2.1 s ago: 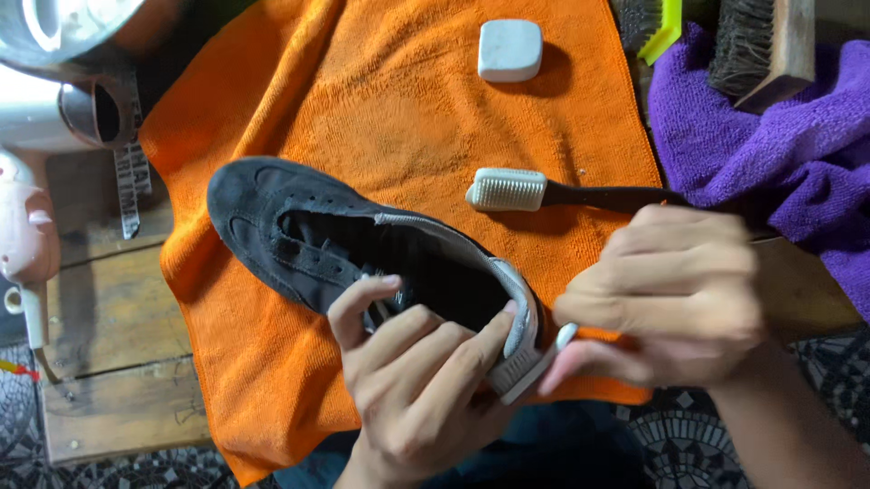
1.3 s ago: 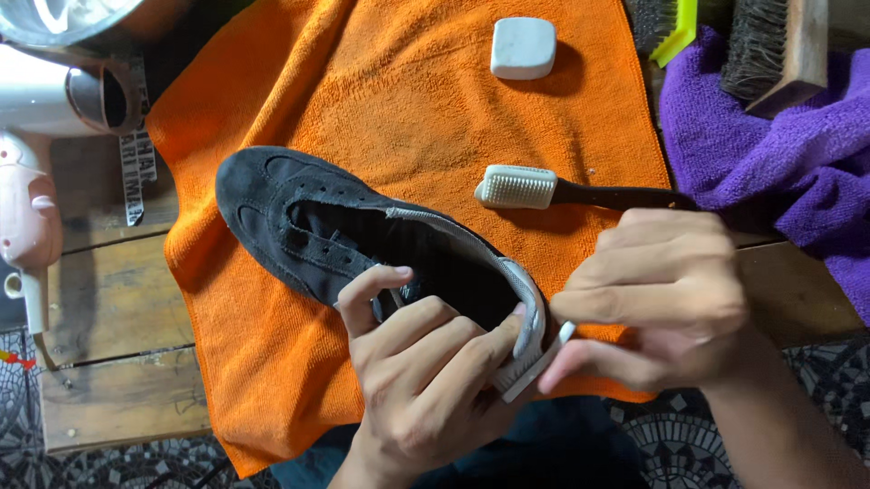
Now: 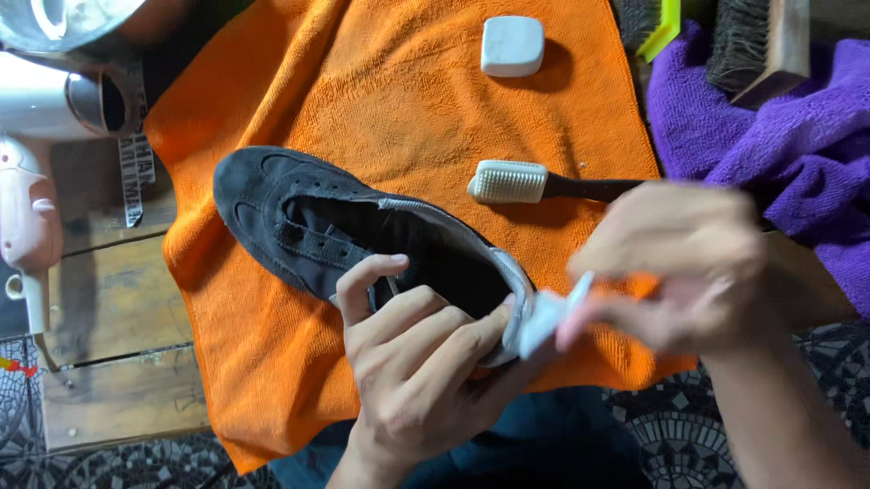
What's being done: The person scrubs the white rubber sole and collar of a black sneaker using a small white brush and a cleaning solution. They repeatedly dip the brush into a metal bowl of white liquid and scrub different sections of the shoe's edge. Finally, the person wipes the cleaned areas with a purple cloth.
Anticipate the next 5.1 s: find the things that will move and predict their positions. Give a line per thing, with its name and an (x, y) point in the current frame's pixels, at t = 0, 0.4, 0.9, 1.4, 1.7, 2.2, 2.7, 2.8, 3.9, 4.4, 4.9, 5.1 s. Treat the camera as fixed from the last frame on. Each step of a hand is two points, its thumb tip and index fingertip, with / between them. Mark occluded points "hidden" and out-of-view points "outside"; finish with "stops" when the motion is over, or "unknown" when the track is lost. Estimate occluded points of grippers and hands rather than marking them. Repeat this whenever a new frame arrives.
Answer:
black sneaker: (374, 251) (383, 250) (385, 212) (385, 199) (384, 200) (385, 198) (386, 194) (388, 198) (386, 203) (383, 210) (379, 207) (383, 199)
white toothbrush: (579, 292) (652, 219) (604, 340) (540, 306) (544, 297) (548, 288) (537, 281) (560, 274) (536, 266) (521, 281) (536, 256) (523, 271)
left hand: (529, 329)/(514, 325) (536, 341)/(499, 325) (483, 288)/(457, 291) (432, 297)/(474, 284) (457, 296)/(465, 290) (457, 290)/(464, 284) (440, 294)/(461, 274) (447, 290)/(460, 280) (453, 288)/(458, 280) (447, 288)/(455, 285) (451, 283)/(454, 279) (441, 287)/(448, 281)
right hand: (541, 339)/(568, 290) (626, 235)/(624, 233) (572, 354)/(592, 331) (499, 331)/(531, 307) (505, 320)/(538, 301) (510, 306)/(572, 306) (498, 293)/(542, 288) (505, 289)/(539, 294) (514, 286)/(558, 310) (502, 285)/(532, 285) (508, 277)/(544, 308) (496, 289)/(529, 298)

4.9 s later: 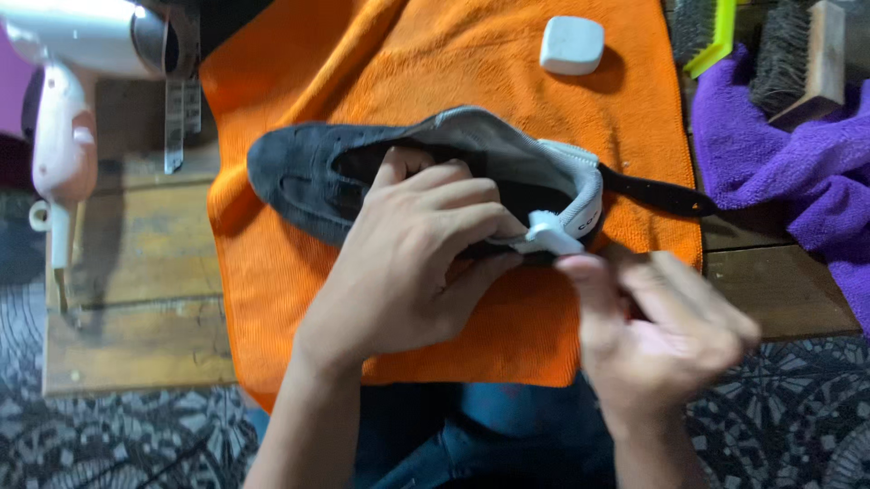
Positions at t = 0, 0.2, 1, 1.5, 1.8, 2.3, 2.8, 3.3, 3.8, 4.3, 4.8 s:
black sneaker: (427, 181) (432, 174) (425, 192) (432, 191) (453, 202) (435, 202) (431, 215) (431, 215) (431, 215) (431, 215) (434, 206)
white toothbrush: (571, 249) (555, 262) (719, 218) (713, 76) outside (534, 19) stops
purple cloth: (788, 163) (788, 163) (788, 163) (788, 163) (788, 163) (788, 163) outside outside (581, 468) outside (544, 441)
wooden bristle brush: (799, 62) (799, 62) (799, 62) (799, 62) (799, 62) (799, 62) (836, 112) (771, 102) stops
left hand: (513, 252)/(515, 250) (501, 256)/(509, 251) (558, 285)/(532, 268) (534, 335)/(545, 222) (471, 328)/(483, 246) (521, 381)/(433, 294) (510, 488)/outside outside outside outside (490, 311)/(501, 315)
right hand: (564, 255)/(588, 291) (550, 266)/(573, 282) (723, 221)/(726, 225) (756, 95)/(705, 63) outside (866, 74)/outside outside outside (630, 371)/(608, 363) outside/(604, 467) (574, 326)/(621, 314)

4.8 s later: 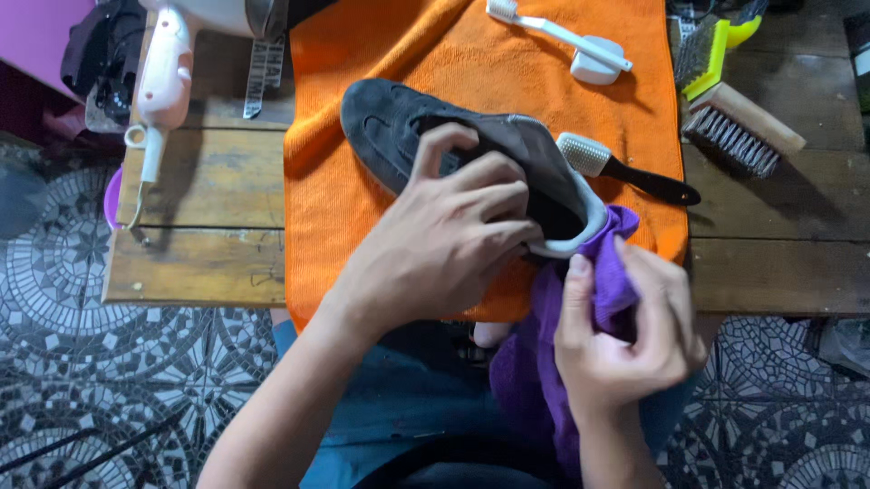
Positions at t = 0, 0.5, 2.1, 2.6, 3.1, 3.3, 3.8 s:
black sneaker: (473, 166) (474, 159) (540, 118) (482, 47) (416, 60) (418, 64) (468, 12)
purple cloth: (564, 326) (544, 304) hidden hidden (748, 204) stops
left hand: (526, 232)/(532, 239) (527, 262)/(524, 230) (575, 230)/(521, 174) (471, 150)/(463, 130) (421, 133)/(392, 148) (420, 94)/(383, 133) (451, 29)/(406, 56)
right hand: (587, 251)/(623, 245) (531, 250)/(537, 246) unknown

